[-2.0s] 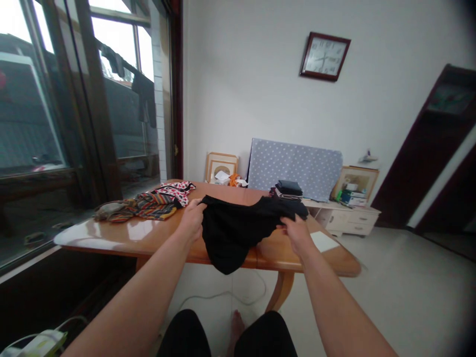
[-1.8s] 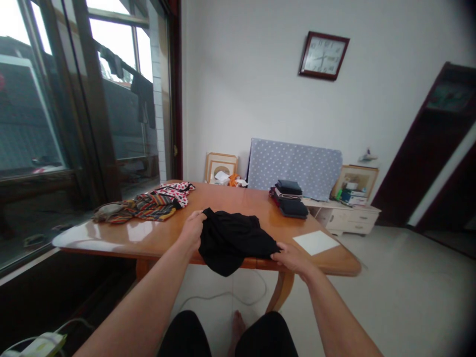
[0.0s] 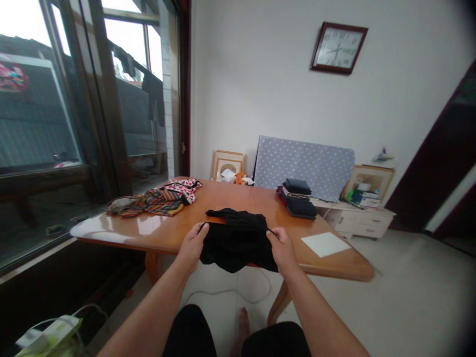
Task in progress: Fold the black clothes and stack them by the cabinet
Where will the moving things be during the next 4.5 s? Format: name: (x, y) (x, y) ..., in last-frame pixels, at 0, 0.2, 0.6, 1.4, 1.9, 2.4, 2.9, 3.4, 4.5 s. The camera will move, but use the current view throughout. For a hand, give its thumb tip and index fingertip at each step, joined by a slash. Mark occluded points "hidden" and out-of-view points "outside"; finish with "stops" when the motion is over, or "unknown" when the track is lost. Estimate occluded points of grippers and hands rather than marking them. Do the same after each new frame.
black T-shirt: (237, 240) (238, 241) (246, 240) (247, 243) (247, 245) (244, 250) (256, 243) (251, 248) (247, 248)
left hand: (210, 226)/(212, 228) (214, 226)/(213, 227) (236, 253)/(236, 245) (232, 267)/(233, 266) (210, 253)/(209, 241) (228, 218)/(227, 224) (251, 242)/(246, 245) (240, 241)/(245, 239) (233, 233)/(237, 239)
right hand: (269, 232)/(269, 235) (273, 230)/(272, 233) (271, 237)/(271, 232) (273, 244)/(274, 238) (274, 251)/(274, 246) (253, 235)/(253, 224) (248, 208)/(252, 214) (266, 205)/(268, 211) (271, 221)/(274, 228)

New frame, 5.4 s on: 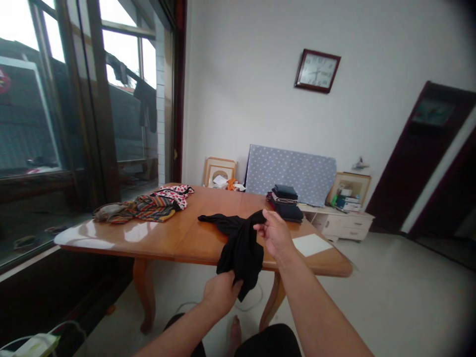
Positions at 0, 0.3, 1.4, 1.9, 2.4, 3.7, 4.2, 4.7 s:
black T-shirt: (242, 248) (242, 234) (243, 261) (244, 268) (244, 263) (227, 270) (227, 267) (235, 226)
left hand: (243, 286)/(237, 285) (221, 234)/(224, 236) (217, 220)/(215, 216) (226, 244)/(223, 243) (221, 238)/(220, 239) (190, 219)/(190, 213) (177, 216)/(175, 219) (198, 160)/(196, 145)
right hand: (265, 210)/(266, 216) (290, 201)/(291, 205) (277, 221)/(277, 214) unknown

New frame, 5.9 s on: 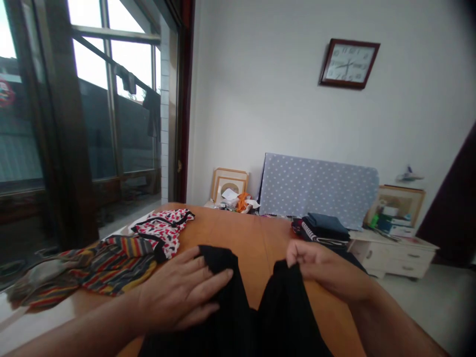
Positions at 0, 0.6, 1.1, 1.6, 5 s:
black T-shirt: (251, 329) (235, 259) (237, 260) (240, 276) (245, 264)
left hand: (213, 289)/(234, 267) (195, 259)/(192, 257) (190, 297)/(190, 294) unknown
right hand: (289, 261)/(290, 261) (293, 276)/(291, 269) (294, 284)/(294, 282) (338, 326)/(337, 321) (348, 303)/(345, 293)

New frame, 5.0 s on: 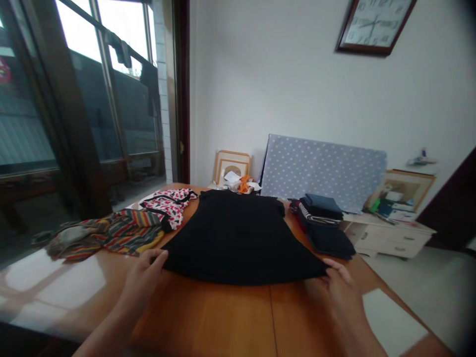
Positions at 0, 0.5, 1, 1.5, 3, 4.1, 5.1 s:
black T-shirt: (240, 236) (240, 250) (236, 255) (239, 267) (236, 261) (238, 259) (235, 265)
right hand: (327, 267)/(326, 261) (335, 304)/(330, 288) (343, 328)/(338, 321) (295, 321)/(292, 321) (328, 319)/(324, 317) (333, 323)/(328, 310) (334, 325)/(328, 310)

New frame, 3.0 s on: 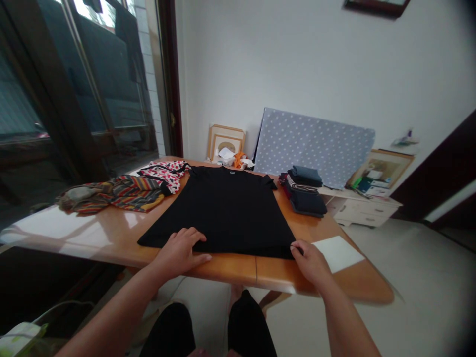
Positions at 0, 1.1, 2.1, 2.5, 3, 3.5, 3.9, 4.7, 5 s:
left hand: (207, 256)/(206, 243) (179, 236)/(183, 231) (155, 238)/(158, 233) (197, 249)/(204, 247) (198, 253)/(202, 249) (194, 256)/(197, 254) (148, 232)/(142, 234) (190, 249)/(192, 249) (192, 248)/(192, 248)
right hand: (294, 248)/(292, 249) (298, 252)/(296, 246) (297, 251)/(295, 244) (248, 254)/(244, 251) (246, 255)/(243, 253) (246, 257)/(243, 255) (246, 257)/(244, 255) (247, 254)/(245, 253) (278, 251)/(277, 254)

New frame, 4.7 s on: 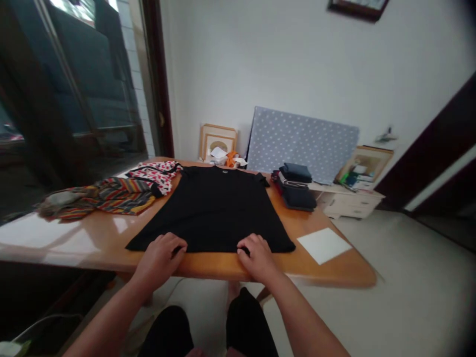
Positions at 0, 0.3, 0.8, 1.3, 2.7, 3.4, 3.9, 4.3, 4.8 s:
left hand: (185, 250)/(187, 250) (187, 248)/(188, 248) (207, 252)/(210, 248) (207, 245)/(209, 249) (198, 255)/(202, 253) (195, 255)/(201, 252) (193, 256)/(202, 249) (192, 240)/(198, 241) (177, 244)/(179, 236)
right hand: (243, 250)/(240, 250) (272, 246)/(271, 248) (292, 242)/(295, 240) (290, 244)/(290, 238) (259, 211)/(257, 208) (224, 202)/(221, 201) (207, 199)/(204, 196) (197, 195)/(193, 192) (182, 195)/(179, 193)

